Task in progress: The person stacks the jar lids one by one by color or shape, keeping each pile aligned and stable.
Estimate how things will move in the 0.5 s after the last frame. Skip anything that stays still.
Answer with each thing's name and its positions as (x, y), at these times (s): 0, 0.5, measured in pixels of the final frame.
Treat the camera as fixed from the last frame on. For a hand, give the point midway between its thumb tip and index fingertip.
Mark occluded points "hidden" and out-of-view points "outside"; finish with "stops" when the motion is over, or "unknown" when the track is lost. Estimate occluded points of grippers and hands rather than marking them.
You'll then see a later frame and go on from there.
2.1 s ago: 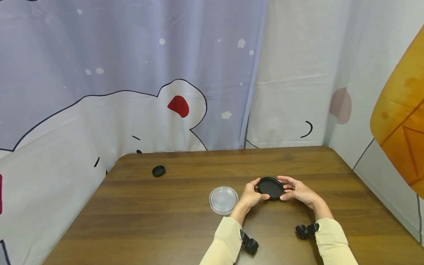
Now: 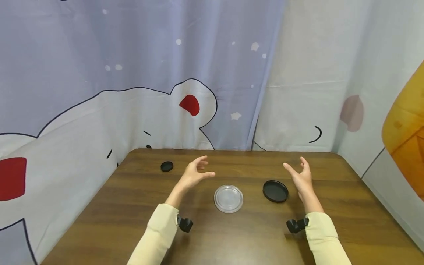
left hand: (208, 164) (160, 166)
right hand: (289, 159) (238, 148)

